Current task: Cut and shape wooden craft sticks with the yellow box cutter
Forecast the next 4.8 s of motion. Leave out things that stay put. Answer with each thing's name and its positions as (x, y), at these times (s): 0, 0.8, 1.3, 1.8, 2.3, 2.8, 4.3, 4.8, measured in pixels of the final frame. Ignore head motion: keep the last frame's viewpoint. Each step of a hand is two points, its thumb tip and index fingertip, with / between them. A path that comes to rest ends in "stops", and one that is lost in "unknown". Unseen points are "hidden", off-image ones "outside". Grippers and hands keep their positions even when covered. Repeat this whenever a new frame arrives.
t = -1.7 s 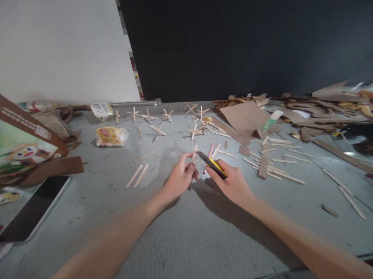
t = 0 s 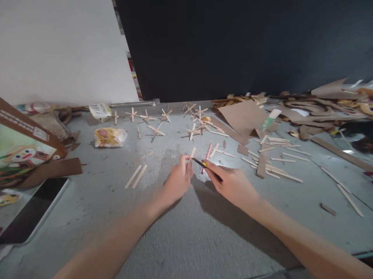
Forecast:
yellow and black box cutter: (208, 168) (213, 166) (211, 168) (210, 169) (209, 171) (213, 175) (212, 166) (209, 168)
left hand: (191, 163)/(193, 162) (194, 162)/(195, 157) (194, 164)/(195, 159) (193, 165)/(197, 163) (192, 171)/(198, 162) (194, 170)/(199, 162) (198, 161)/(195, 165) (198, 162)/(195, 163)
right hand: (208, 172)/(201, 164) (210, 168)/(204, 167) (209, 170)/(201, 167) (210, 172)/(201, 167) (207, 173)/(201, 174) (204, 170)/(206, 178) (206, 170)/(203, 165) (205, 172)/(197, 163)

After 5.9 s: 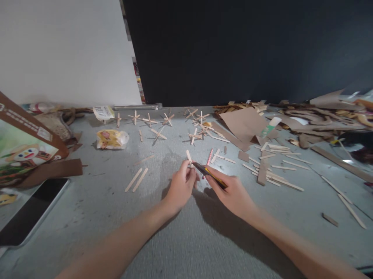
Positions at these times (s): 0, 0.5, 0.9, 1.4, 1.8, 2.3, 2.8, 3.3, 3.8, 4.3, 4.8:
left hand: (198, 168)/(197, 169) (195, 172)/(198, 170) (196, 171)/(198, 171) (196, 164)/(195, 176) (195, 162)/(194, 177) (194, 162)/(193, 177) (193, 162)/(195, 176) (191, 161)/(193, 176) stops
right hand: (207, 178)/(200, 169) (207, 177)/(197, 175) (207, 176)/(200, 179) (206, 176)/(199, 169) (205, 178)/(197, 170) (202, 176)/(196, 176) (206, 174)/(199, 175) (204, 179)/(197, 179) (203, 176)/(201, 182) (203, 176)/(200, 182) (202, 175)/(202, 184)

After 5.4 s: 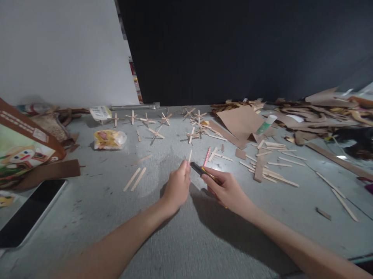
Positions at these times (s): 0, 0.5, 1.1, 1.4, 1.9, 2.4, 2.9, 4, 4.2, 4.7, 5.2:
right hand: (200, 176)/(201, 183) (198, 174)/(195, 180) (198, 173)/(195, 177) (199, 173)/(195, 177) (199, 174)/(194, 176) (199, 174)/(194, 176) (199, 173)/(196, 175) (201, 173)/(200, 176) stops

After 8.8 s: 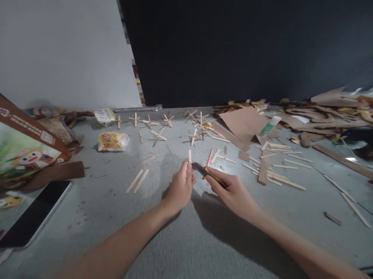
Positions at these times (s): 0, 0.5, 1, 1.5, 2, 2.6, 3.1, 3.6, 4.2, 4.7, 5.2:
yellow and black box cutter: (210, 174) (211, 174) (210, 174) (209, 176) (209, 178) (208, 183) (212, 169) (211, 175) (210, 176) (209, 176) (205, 176)
left hand: (193, 163)/(191, 177) (192, 164)/(193, 175) (193, 165)/(191, 176) (193, 164)/(193, 176) (193, 163)/(192, 177) (195, 164)/(192, 177) (194, 167)/(195, 169) unknown
right hand: (205, 176)/(199, 173) (206, 175)/(200, 172) (206, 176)/(200, 175) (204, 175)/(201, 182) (203, 174)/(203, 179) (204, 175)/(209, 181) (212, 173)/(205, 168) (211, 177)/(202, 168) (209, 178)/(202, 169) stops

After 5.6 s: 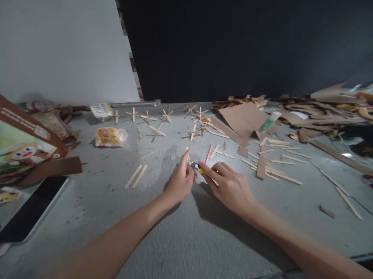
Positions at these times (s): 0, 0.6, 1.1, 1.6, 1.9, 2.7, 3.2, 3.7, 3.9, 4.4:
left hand: (194, 168)/(190, 150) (195, 170)/(189, 151) (196, 169)/(189, 150) (196, 171)/(185, 146) (196, 173)/(181, 146) (197, 170)/(185, 148) (195, 169)/(184, 147) (194, 171)/(186, 147) stops

